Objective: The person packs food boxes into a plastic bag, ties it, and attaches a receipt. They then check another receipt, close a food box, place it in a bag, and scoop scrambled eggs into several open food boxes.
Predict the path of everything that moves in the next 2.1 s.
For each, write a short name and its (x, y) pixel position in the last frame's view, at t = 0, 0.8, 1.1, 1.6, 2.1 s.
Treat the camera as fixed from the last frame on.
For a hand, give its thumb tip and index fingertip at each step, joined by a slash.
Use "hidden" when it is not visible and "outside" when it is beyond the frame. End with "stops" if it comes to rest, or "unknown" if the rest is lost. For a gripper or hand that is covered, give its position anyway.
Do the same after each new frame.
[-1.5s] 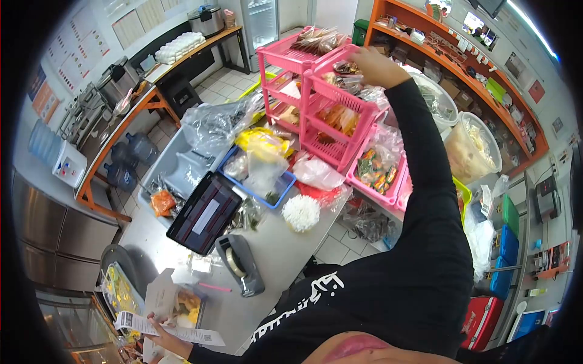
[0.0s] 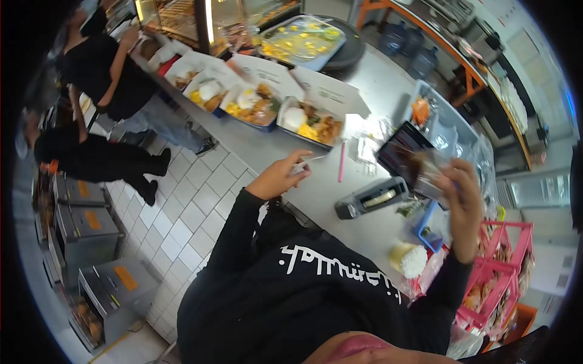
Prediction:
long white paper receipt: (303, 162) (168, 142) (167, 150) (205, 53) (241, 47)
small clear packet of dark sauce: (424, 171) (189, 54) (184, 62) stops
left hand: (307, 175)/(307, 154) (172, 149)/(168, 144) (174, 142)/(174, 138) (210, 41)/(223, 40) (243, 32)/(252, 32)
right hand: (444, 182)/(443, 178) (175, 38)/(176, 40) (227, 13)/(229, 16) (316, 31)/(316, 29) (327, 28)/(327, 29)

